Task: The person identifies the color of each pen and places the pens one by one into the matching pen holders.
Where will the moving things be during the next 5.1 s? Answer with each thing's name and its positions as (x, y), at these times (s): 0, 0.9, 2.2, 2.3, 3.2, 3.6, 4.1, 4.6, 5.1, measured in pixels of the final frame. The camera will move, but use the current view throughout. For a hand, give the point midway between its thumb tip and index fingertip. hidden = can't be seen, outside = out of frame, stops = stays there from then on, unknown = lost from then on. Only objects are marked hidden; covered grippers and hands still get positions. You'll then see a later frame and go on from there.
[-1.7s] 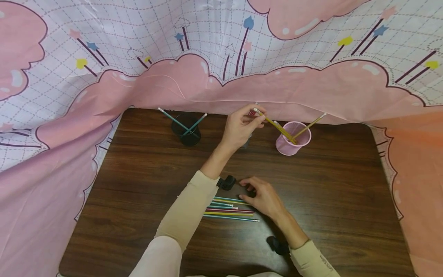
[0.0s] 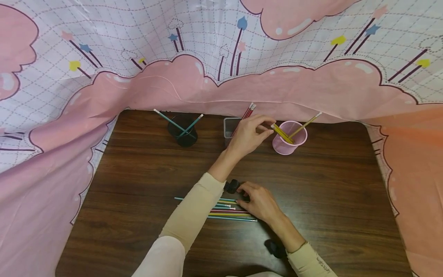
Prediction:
teal pencil: (227, 199) (223, 196) (226, 180) (227, 177) (237, 164) (234, 155) (225, 144) (218, 132) (208, 123)
left hand: (276, 127) (240, 141) (214, 151) (213, 152) (209, 164) (210, 173) (213, 182) (214, 183) (216, 188)
right hand: (239, 196) (240, 198) (245, 183) (245, 182) (248, 164) (246, 154) (238, 144) (231, 134) (219, 124)

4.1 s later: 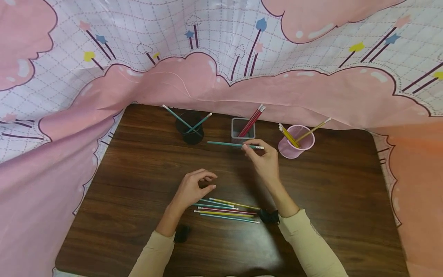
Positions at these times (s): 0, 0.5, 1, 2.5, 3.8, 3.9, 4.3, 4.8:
teal pencil: (235, 145) (228, 132) (219, 123) (199, 123) stops
yellow pencil: (237, 204) (237, 204) (237, 204) (237, 204) (228, 190) (227, 188) (223, 180) (222, 169)
left hand: (219, 182) (219, 183) (221, 187) (222, 197) (220, 185) (218, 182) (212, 172) (211, 162)
right hand: (247, 145) (240, 134) (230, 124) (219, 118) (234, 131) (235, 132) (238, 134) (242, 141)

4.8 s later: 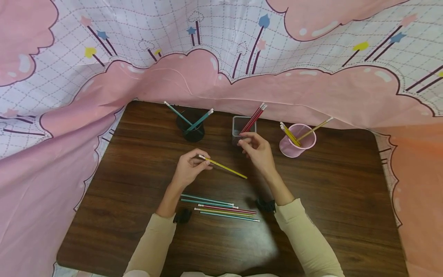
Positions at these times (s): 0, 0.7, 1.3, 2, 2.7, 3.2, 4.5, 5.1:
yellow pencil: (223, 167) (227, 152) (234, 144) (253, 132) (273, 126) (285, 125) (294, 132) (294, 132)
left hand: (212, 160) (218, 144) (225, 132) (244, 121) (265, 115) (276, 112) (280, 115) (271, 117)
right hand: (243, 139) (248, 145) (251, 152) (253, 156) (250, 159) (250, 160) (247, 166) (245, 173)

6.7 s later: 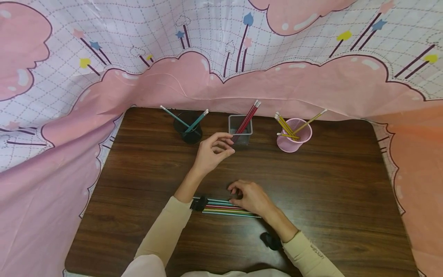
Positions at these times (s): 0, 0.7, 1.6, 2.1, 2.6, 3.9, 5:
teal pencil: (213, 200) (210, 197) (217, 177) (229, 166) (227, 150) (213, 120) (200, 119)
left hand: (235, 144) (214, 157) (198, 150) (193, 146) (188, 139) (180, 126) (182, 125)
right hand: (231, 194) (234, 194) (240, 178) (247, 163) (248, 142) (233, 112) (214, 104)

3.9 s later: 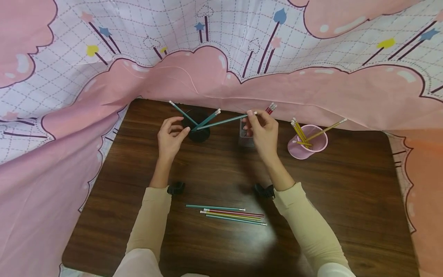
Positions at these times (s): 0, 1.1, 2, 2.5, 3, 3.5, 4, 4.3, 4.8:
teal pencil: (226, 121) (211, 119) stops
teal pencil: (215, 208) (215, 208) (215, 208) (215, 208) (215, 208) (215, 208) (215, 208) (215, 206) (218, 198)
right hand: (250, 115) (229, 105) (232, 132) (236, 152) (242, 168) (245, 184) (242, 202) (240, 206) (244, 199)

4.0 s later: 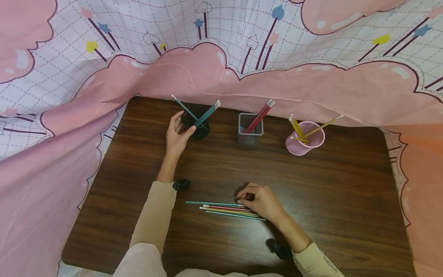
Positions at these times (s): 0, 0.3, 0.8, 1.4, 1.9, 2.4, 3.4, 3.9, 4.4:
teal pencil: (215, 203) (214, 203) (218, 195) (231, 176) (232, 142) (222, 121) (211, 115) (209, 119) (208, 119)
right hand: (241, 198) (239, 202) (243, 195) (255, 168) (256, 133) (242, 111) (225, 105) (228, 106) (238, 115)

